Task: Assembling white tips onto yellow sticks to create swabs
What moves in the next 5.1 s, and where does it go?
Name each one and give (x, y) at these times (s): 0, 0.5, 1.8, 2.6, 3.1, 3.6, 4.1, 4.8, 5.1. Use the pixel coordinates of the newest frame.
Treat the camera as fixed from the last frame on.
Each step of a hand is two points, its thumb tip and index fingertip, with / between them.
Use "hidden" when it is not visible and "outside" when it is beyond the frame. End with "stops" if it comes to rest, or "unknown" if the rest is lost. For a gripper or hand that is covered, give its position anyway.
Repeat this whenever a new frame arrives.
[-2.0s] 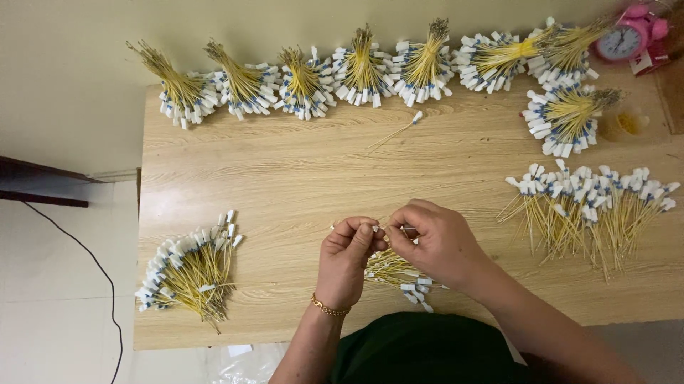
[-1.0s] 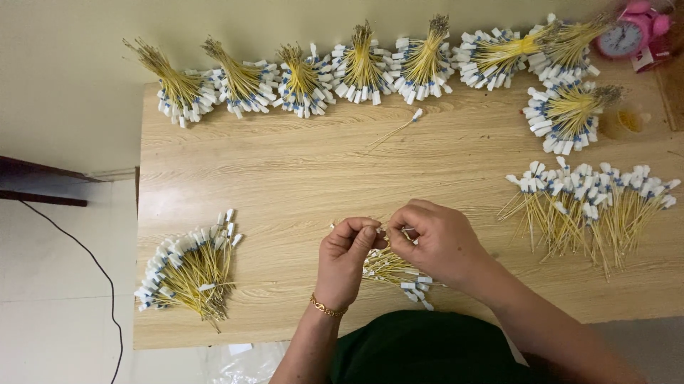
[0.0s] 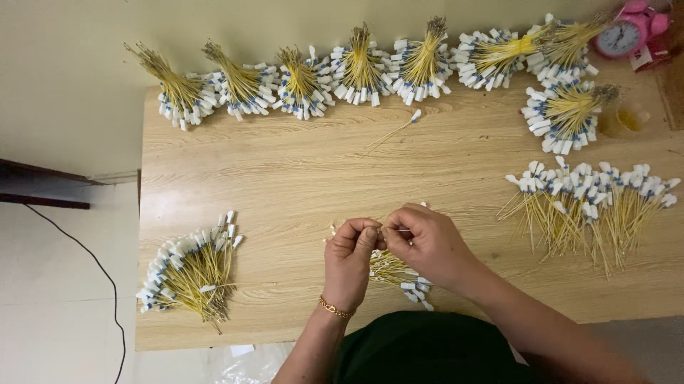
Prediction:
yellow stick with white end: (401, 229) (398, 224) (375, 218) (395, 219) (397, 219) (382, 221) (381, 219) hidden hidden
small white tip: (378, 229) (378, 224) (361, 213) (373, 217) (377, 218) (377, 220) (376, 220) hidden hidden
yellow stick with white and blue end: (394, 131) (394, 131) (394, 131) (394, 131) (394, 131) (394, 131) (394, 131) (410, 149) (400, 189)
left hand: (371, 226)/(377, 226) (371, 224)/(377, 222) (353, 212)/(359, 211) (364, 218)/(370, 213) (367, 218)/(372, 214) (369, 221)/(374, 219) (373, 221)/(374, 222) (376, 199)/(371, 184) (402, 193)/(396, 186)
right hand: (384, 231)/(390, 235) (380, 225)/(388, 230) (380, 234)/(369, 233) (383, 217)/(388, 220) (384, 217)/(392, 222) (381, 222)/(388, 223) (382, 216)/(390, 222) (413, 144)/(416, 152) (404, 196)/(403, 188)

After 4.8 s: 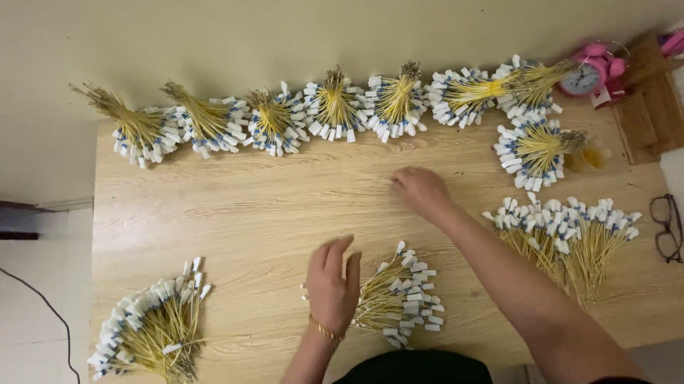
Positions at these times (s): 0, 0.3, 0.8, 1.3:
yellow stick with white and blue end: (389, 188) (380, 243) (372, 280) (365, 297)
left hand: (356, 253)/(350, 237) (383, 246)/(376, 238) (344, 288)/(346, 285) (365, 313)/(365, 313)
right hand: (391, 183)/(395, 189) (385, 250)/(384, 240) (389, 279)/(380, 274) (372, 294)/(372, 295)

